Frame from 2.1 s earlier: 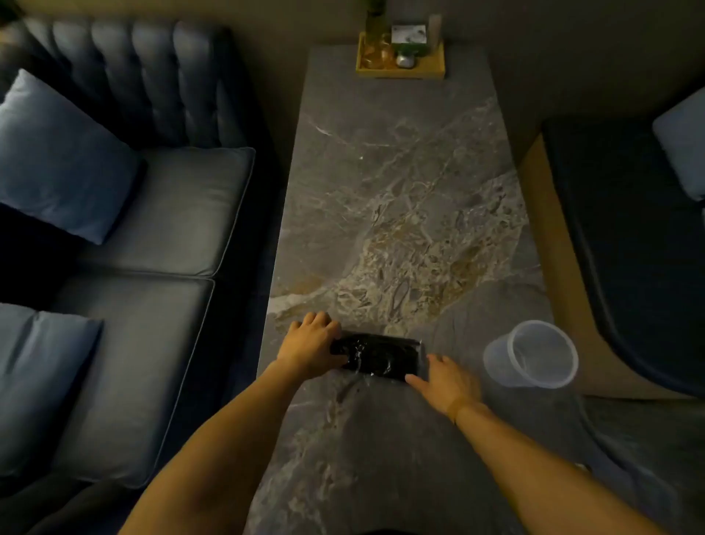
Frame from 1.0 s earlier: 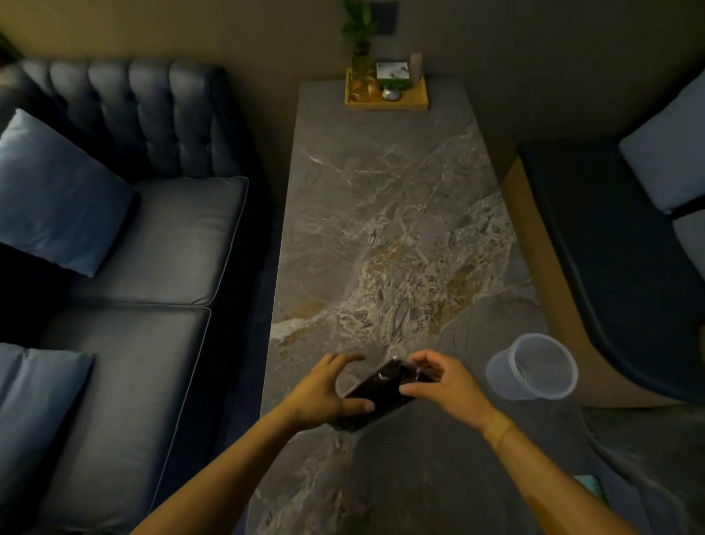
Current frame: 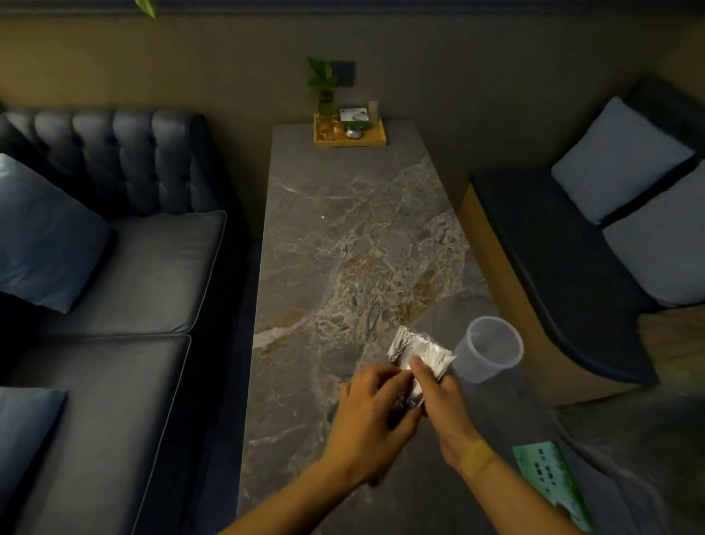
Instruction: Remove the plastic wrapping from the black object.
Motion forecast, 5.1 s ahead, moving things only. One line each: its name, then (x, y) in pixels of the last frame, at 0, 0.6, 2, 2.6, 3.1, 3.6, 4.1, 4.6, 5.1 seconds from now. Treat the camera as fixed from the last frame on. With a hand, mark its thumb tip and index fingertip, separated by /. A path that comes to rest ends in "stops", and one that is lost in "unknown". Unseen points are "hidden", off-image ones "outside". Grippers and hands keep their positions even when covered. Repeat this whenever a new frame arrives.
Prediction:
bundle of black straws: (401, 406) (466, 460) (444, 421) (414, 408) (407, 406) (405, 400) (409, 394) (429, 384) (450, 409)
clear plastic wrapping: (416, 362) (464, 435) (442, 403) (420, 396) (411, 398) (420, 379) (429, 375) (434, 373) (440, 403)
left hand: (415, 404)/(413, 371) (429, 383)/(436, 365) (409, 335)/(406, 334) (396, 345)/(397, 344) (416, 352)/(420, 346) (394, 346)/(397, 343) (389, 344)/(393, 345) (405, 351)/(408, 351) (406, 352)/(395, 336)
right hand: (412, 361)/(403, 356) (435, 386)/(423, 368) (415, 400)/(420, 342) (411, 376)/(424, 334) (412, 357)/(416, 345) (449, 327)/(443, 330) (464, 333)/(464, 331) (442, 333)/(441, 319) (433, 358)/(433, 355)

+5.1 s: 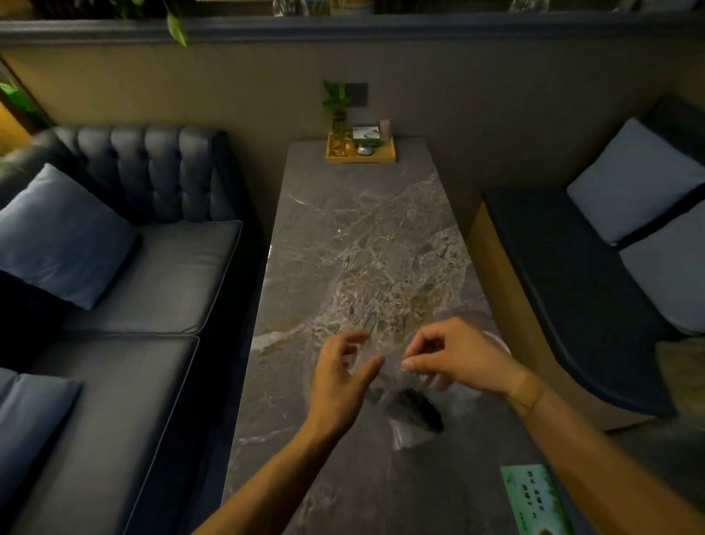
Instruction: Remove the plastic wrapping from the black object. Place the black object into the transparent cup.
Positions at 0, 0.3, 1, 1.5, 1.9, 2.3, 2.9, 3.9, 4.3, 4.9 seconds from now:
bundle of black straws: (416, 413) (403, 428) (412, 439) (407, 440) (399, 427) (394, 410) (412, 420) (404, 375) (388, 359) (395, 350)
clear plastic wrapping: (408, 406) (398, 425) (411, 431) (406, 429) (403, 410) (413, 395) (416, 404) (391, 372) (402, 355) (428, 355)
left hand: (382, 356)/(372, 340) (411, 385)/(404, 368) (421, 395)/(412, 387) (414, 393)/(407, 386) (397, 372)/(393, 372) (380, 365)/(379, 360) (407, 376)/(406, 374) (331, 386)/(333, 379) (321, 352)/(322, 350) (340, 324)/(346, 320)
right hand: (404, 362)/(406, 359) (401, 365)/(403, 364) (412, 381)/(409, 389) (407, 374)/(405, 381) (421, 374)/(422, 380) (452, 366)/(456, 364) (408, 338)/(422, 372) (439, 317)/(436, 318) (492, 320)/(494, 318) (521, 330)/(515, 333)

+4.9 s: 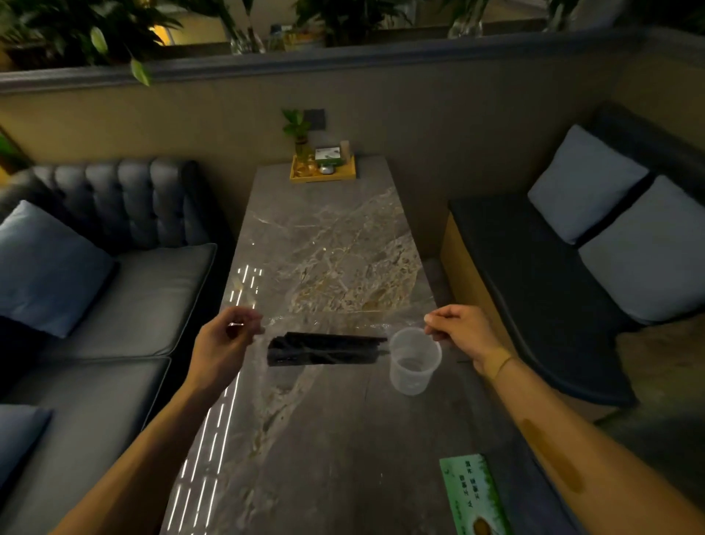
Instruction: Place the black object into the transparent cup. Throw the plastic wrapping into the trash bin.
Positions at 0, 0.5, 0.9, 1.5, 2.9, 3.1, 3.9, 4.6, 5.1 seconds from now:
bundle of black straws: (327, 350) (327, 348) (345, 340) (366, 336) (415, 353) stops
clear plastic wrapping: (342, 349) (343, 337) (355, 325) (366, 303) (400, 266) (397, 265) (346, 262) (258, 434) (262, 450)
left hand: (258, 325)/(261, 320) (262, 302)/(267, 294) (283, 275)/(292, 274) (314, 246)/(323, 244) (396, 187)/(407, 187) (390, 181)/(400, 179) (309, 173)/(317, 169) (172, 436)/(176, 432) (193, 452)/(194, 444)
right hand: (429, 319)/(427, 324) (427, 322)/(426, 327) (434, 328)/(433, 332) (438, 330)/(437, 332) (455, 333)/(454, 332) (456, 328)/(457, 327) (443, 307)/(442, 307) (323, 377)/(328, 387) (334, 402)/(332, 407)

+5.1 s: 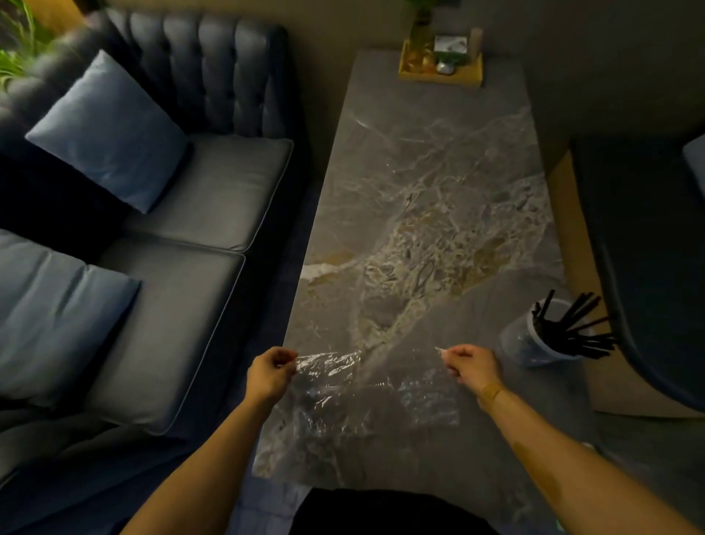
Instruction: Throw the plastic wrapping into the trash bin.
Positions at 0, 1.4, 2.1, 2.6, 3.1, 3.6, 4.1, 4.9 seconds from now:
bundle of black straws: (564, 332) (564, 332) (567, 329) (570, 315) (574, 320) (562, 318) (566, 316) (559, 316)
left hand: (293, 367)/(294, 359) (500, 357)/(491, 305) (599, 357)/(558, 277) (622, 319)/(584, 279) (603, 290)/(580, 271) (581, 288)/(572, 276) (585, 295)/(587, 286) (588, 308)/(568, 306)
right hand: (443, 355)/(443, 361) (583, 398)/(614, 353) (554, 358)/(567, 298) (548, 336)/(547, 299) (559, 319)/(556, 303) (541, 337)/(548, 308) (545, 323)/(551, 298) (540, 331)/(547, 294)

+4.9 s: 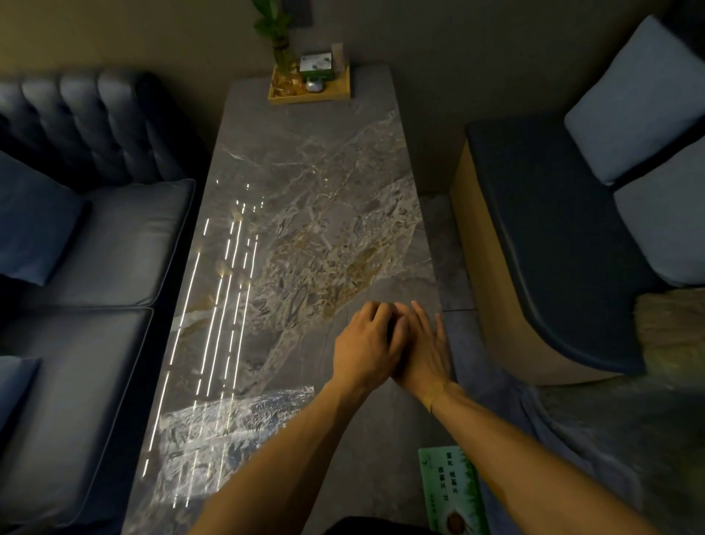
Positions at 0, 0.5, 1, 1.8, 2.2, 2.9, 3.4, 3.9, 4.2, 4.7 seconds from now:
clear plastic wrapping: (229, 441) (229, 441) (229, 441) (229, 441) (229, 441) (229, 441) (229, 441) (231, 467) (231, 463) (276, 502)
left hand: (403, 319)/(393, 318) (392, 317)/(385, 320) (377, 314)/(372, 295) (372, 359)/(351, 318) (357, 393)/(343, 357) (206, 480)/(213, 451) (162, 465)/(167, 409) (185, 447)/(189, 415) (180, 453)/(182, 441) (225, 473)/(226, 473)
right hand: (382, 346)/(388, 305) (383, 343)/(391, 313) (369, 357)/(392, 306) (380, 353)/(394, 309) (394, 376)/(423, 325) (347, 464)/(353, 442) (303, 473)/(330, 435) (313, 466)/(314, 468) (315, 466)/(318, 461) (350, 515)/(367, 495)

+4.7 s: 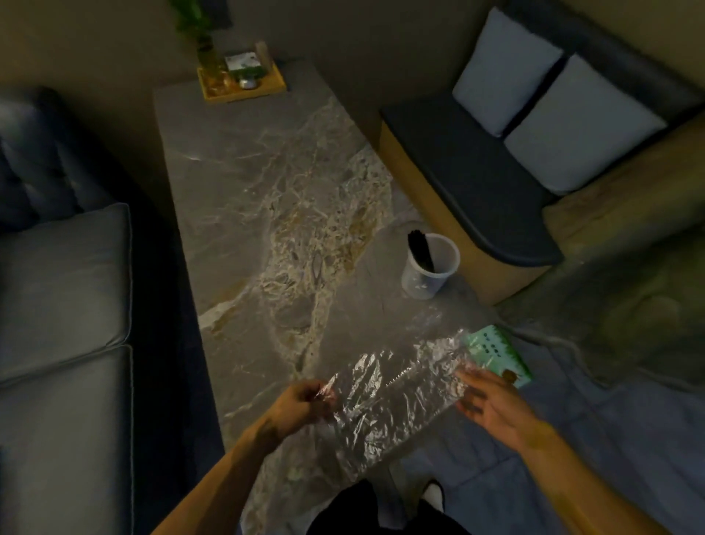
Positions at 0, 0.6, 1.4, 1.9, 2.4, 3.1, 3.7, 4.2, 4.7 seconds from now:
clear plastic wrapping: (397, 395) (637, 453) outside outside outside outside outside outside outside
left hand: (333, 406)/(335, 405) (524, 428)/(525, 428) outside outside outside outside outside outside outside
right hand: (456, 376)/(455, 367) (683, 480)/(673, 471) outside outside outside outside outside outside outside

